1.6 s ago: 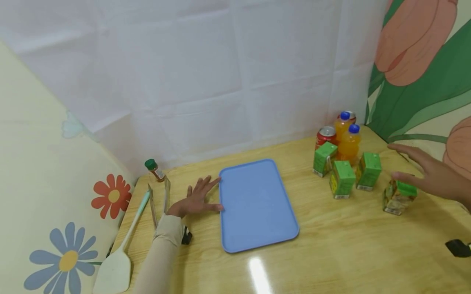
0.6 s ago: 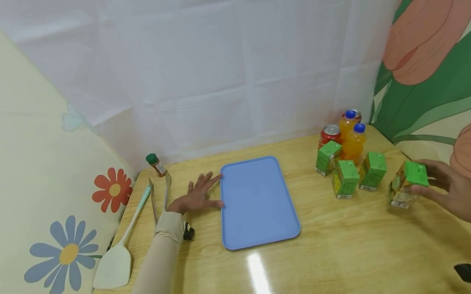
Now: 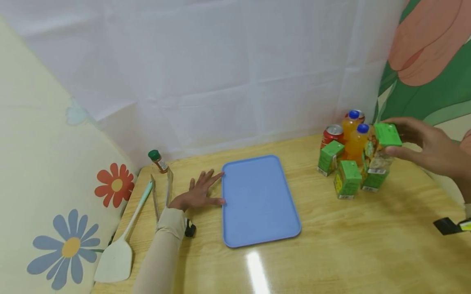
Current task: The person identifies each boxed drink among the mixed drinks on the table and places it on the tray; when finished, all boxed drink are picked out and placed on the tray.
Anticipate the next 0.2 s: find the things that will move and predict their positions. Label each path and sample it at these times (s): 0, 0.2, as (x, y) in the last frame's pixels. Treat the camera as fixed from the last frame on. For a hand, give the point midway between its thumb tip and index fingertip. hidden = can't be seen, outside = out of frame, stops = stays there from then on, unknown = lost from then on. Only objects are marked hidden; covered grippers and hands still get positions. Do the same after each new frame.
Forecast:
green-topped drink carton with brown print: (382, 148) (358, 143)
right hand: (364, 136) (341, 133)

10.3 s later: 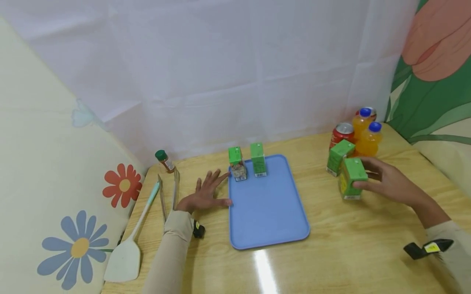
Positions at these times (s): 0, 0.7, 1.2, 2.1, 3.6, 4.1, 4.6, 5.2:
green drink carton: (352, 178) (308, 154) (283, 152) (278, 156) stops
green drink carton: (340, 156) (340, 156) (340, 156) (340, 156) (339, 156) (339, 154) (322, 141) (261, 158)
right hand: (335, 170) (292, 147) (266, 144) (269, 140) (329, 151) (328, 149) (310, 135) (249, 155)

